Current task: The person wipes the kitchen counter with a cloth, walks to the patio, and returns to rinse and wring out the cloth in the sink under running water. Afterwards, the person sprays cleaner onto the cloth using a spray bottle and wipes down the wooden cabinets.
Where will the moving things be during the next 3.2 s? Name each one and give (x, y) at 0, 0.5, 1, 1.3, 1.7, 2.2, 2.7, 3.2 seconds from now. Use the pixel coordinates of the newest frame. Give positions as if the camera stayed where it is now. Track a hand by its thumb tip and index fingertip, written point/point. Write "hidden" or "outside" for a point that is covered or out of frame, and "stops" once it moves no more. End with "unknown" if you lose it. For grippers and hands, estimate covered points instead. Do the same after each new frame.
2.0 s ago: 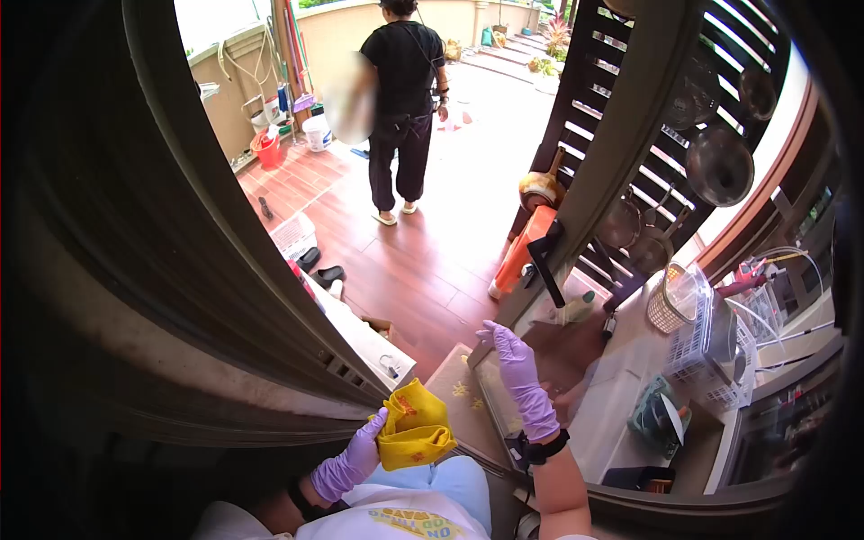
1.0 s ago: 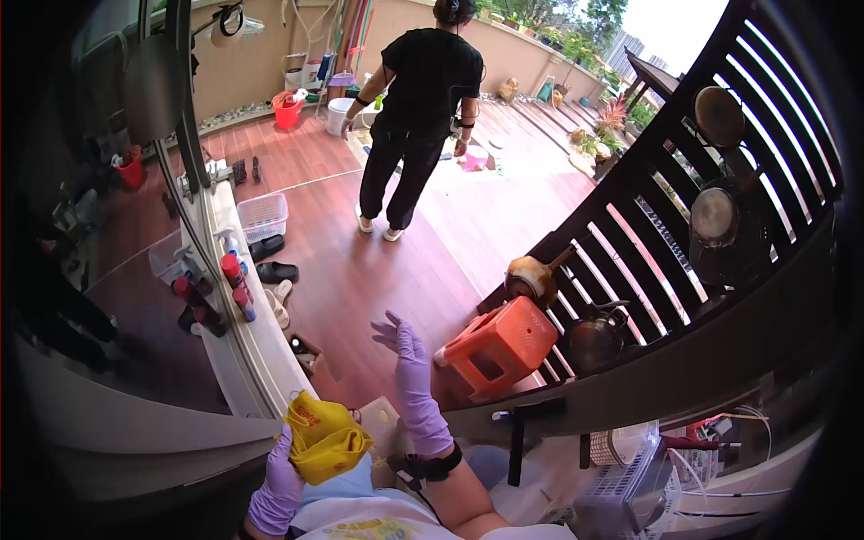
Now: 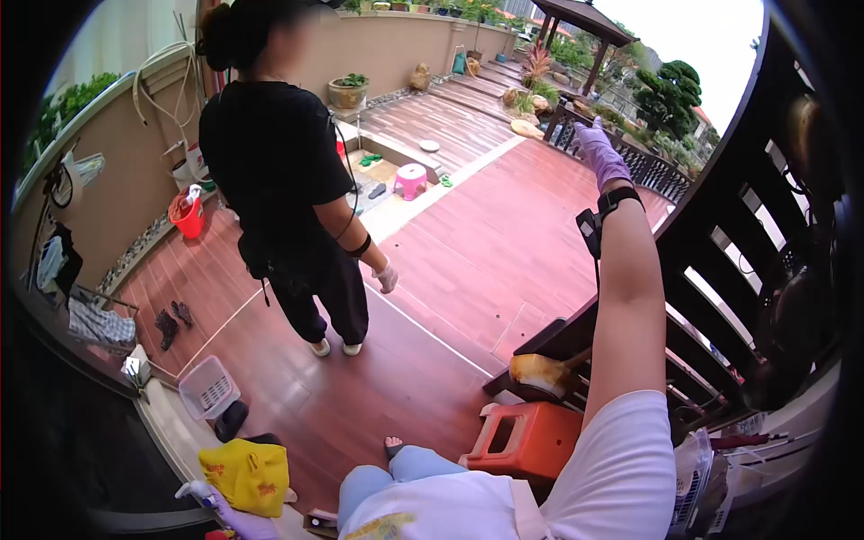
yellow cloth: (247, 475) (262, 335) (265, 298) (289, 279) (307, 274) (301, 320) (292, 469) outside
left hand: (207, 487)/(209, 466) (225, 329)/(238, 318) (234, 287)/(244, 282) (256, 269)/(264, 265) (275, 265)/(283, 261) (268, 328)/(272, 319) (276, 502)/(269, 485) outside
right hand: (571, 118)/(598, 116) (533, 88)/(558, 83) (519, 81)/(540, 75) (518, 85)/(536, 80) (492, 126)/(504, 121) (466, 231)/(468, 235) (383, 322)/(381, 318) (304, 406)/(307, 405)

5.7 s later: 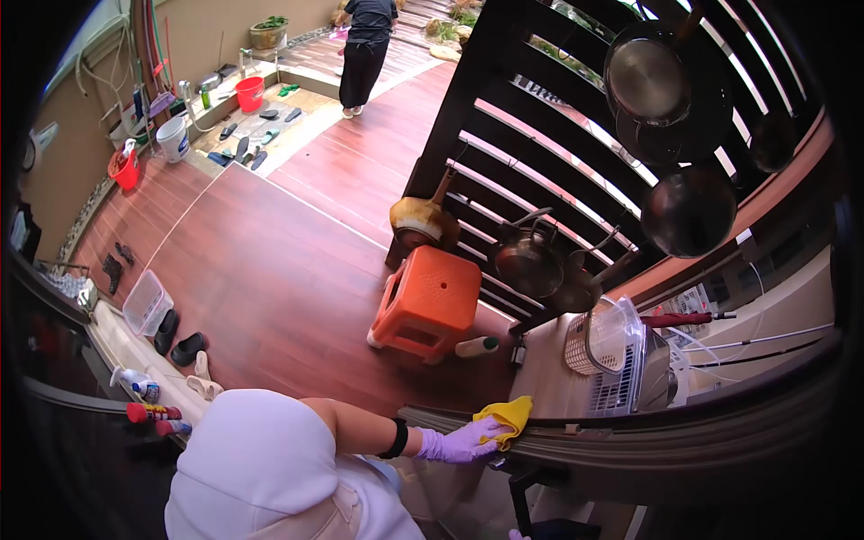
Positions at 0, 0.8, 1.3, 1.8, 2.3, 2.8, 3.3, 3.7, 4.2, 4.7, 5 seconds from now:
yellow cloth: (505, 420) (347, 493) outside outside hidden hidden hidden hidden hidden hidden hidden
dark-framed glass door: (594, 472) (626, 512) (595, 494) (580, 487) (558, 511) outside outside outside outside hidden hidden
left hand: (498, 447)/(515, 432) (320, 486)/(337, 475) outside outside unknown
right hand: outside/(529, 538) (514, 525)/(552, 502) (516, 476)/(532, 458) (495, 498)/(510, 480) outside outside unknown

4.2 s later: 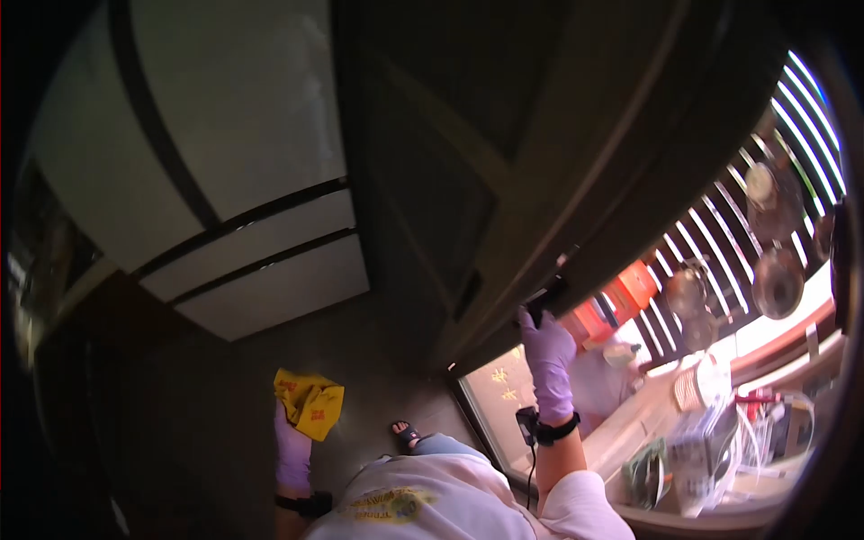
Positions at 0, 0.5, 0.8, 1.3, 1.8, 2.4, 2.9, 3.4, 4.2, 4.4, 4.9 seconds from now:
yellow cloth: (309, 402) (303, 404) (225, 418) (130, 369) (78, 256) (121, 224) (136, 199) (122, 223) (105, 200) stops
left hand: (276, 395)/(293, 379) (279, 409)/(290, 393) (207, 430)/(213, 416) (117, 375)/(123, 367) (75, 256)/(79, 256) (128, 218)/(128, 210) (141, 191)/(137, 186) (125, 211)/(126, 210) (104, 195)/(107, 197) (104, 198)/(106, 200) (94, 197)/(99, 196)
right hand: (521, 310)/(541, 316) (420, 341)/(409, 329) (262, 367)/(260, 361) (149, 325)/(156, 327) (111, 258)/(116, 261) (105, 236)/(108, 236) (115, 193)/(118, 191) (133, 164)/(135, 164) (106, 186)/(107, 178) (106, 193)/(109, 189) (103, 193)/(107, 191)

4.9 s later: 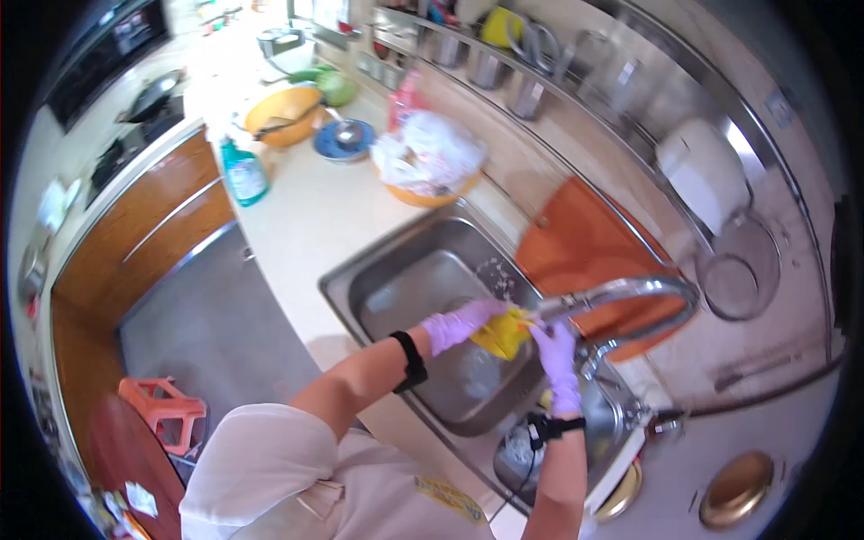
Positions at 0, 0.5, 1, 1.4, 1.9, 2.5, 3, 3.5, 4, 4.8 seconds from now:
yellow cloth: (502, 332) (499, 332) (486, 340) (509, 322) (506, 342) (508, 333) (509, 338) (504, 341) (497, 340) (462, 366)
left hand: (510, 306)/(518, 314) (510, 306)/(511, 302) (522, 301)/(519, 298) (519, 278)/(514, 274) (528, 332)/(534, 299) (506, 319)/(509, 309) (515, 319)/(523, 314) (516, 316)/(521, 320) (494, 297)/(519, 316) (482, 322)/(474, 334)
right hand: (531, 324)/(540, 325) (527, 335)/(532, 325) (525, 323)/(523, 318) (529, 338)/(530, 336) (531, 314)/(522, 310) (572, 359)/(565, 363) (599, 361)/(599, 362) (492, 348)/(486, 347) (514, 339)/(505, 356) (450, 366)/(455, 374)

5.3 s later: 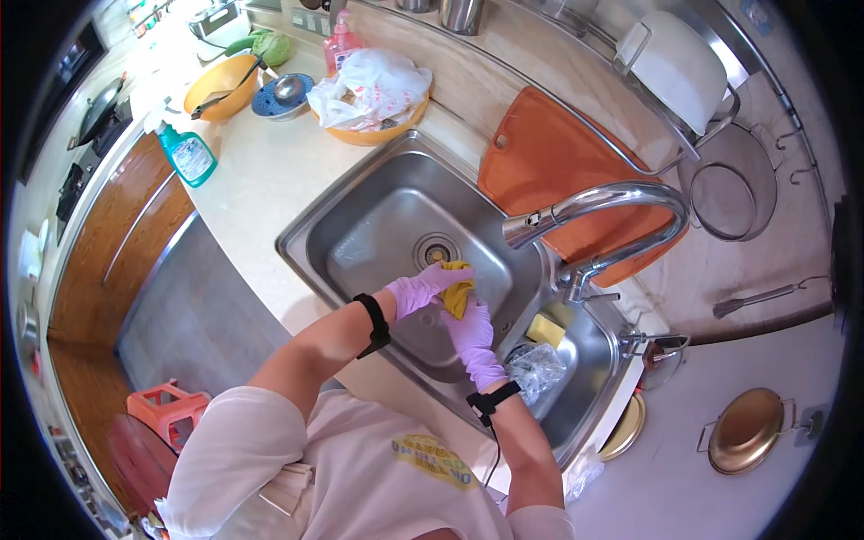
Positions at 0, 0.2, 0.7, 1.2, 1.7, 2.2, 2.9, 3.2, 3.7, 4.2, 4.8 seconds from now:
yellow cloth: (456, 290) (459, 287) (384, 296) (218, 305) (124, 287) (101, 239) (95, 182) (105, 186) (105, 187) (113, 184) (131, 171)
teal spray bottle with white trigger: (186, 151) (186, 151) (186, 151) (186, 151) (186, 151) (186, 151) (155, 200) (158, 209) (160, 216) (167, 214) (181, 177)
left hand: (472, 269)/(465, 272) (457, 261)/(463, 254) (378, 296)/(365, 259) (202, 297)/(201, 282) (128, 277)/(119, 275) (106, 229)/(103, 219) (104, 174)/(103, 158) (113, 186)/(109, 171) (114, 188)/(110, 173) (122, 188)/(119, 175) (134, 192)/(136, 176)
right hand: (446, 304)/(465, 298) (459, 298)/(464, 290) (393, 275)/(395, 265) (200, 279)/(205, 269) (129, 292)/(126, 282) (149, 150)/(161, 109) (118, 175)/(122, 173) (121, 182)/(124, 186) (122, 193)/(127, 196) (131, 183)/(136, 183) (150, 129)/(166, 114)

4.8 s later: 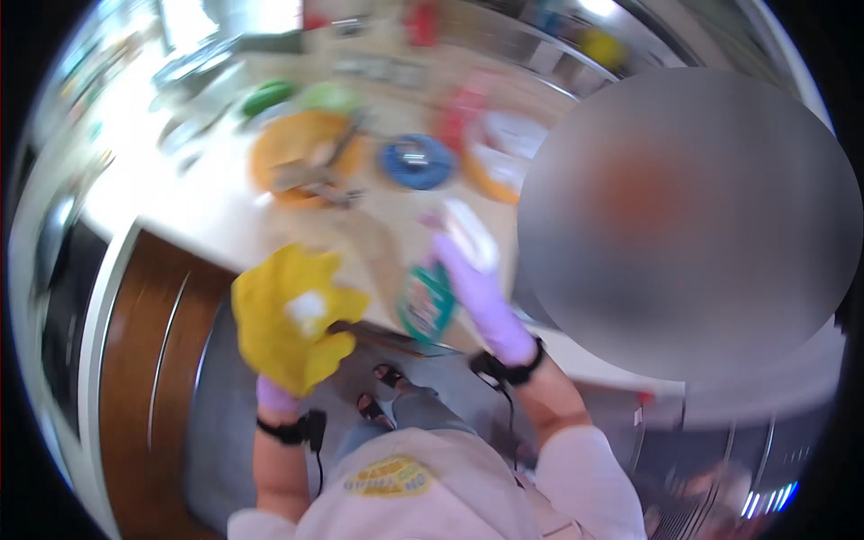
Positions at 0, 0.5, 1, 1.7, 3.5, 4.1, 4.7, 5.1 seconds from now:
yellow cloth: (294, 317) (382, 348) (567, 393) (648, 411) (590, 388) (587, 384) (567, 384) (598, 381)
teal spray bottle with white trigger: (435, 290) (437, 212) (404, 208) (404, 208) (404, 208) (404, 208) (404, 208) hidden
left hand: (332, 345)/(322, 320) (394, 379)/(391, 353) (563, 422)/(569, 399) (644, 433)/(655, 418) (603, 387)/(592, 380) (609, 374)/(608, 369) (577, 369)/(575, 370) (608, 375)/(611, 367)
right hand: (428, 238)/(430, 209) (473, 194)/(499, 168) (580, 383)/(575, 369) (618, 444)/(602, 439) (640, 416)/(630, 410) (628, 431)/(619, 425) stops

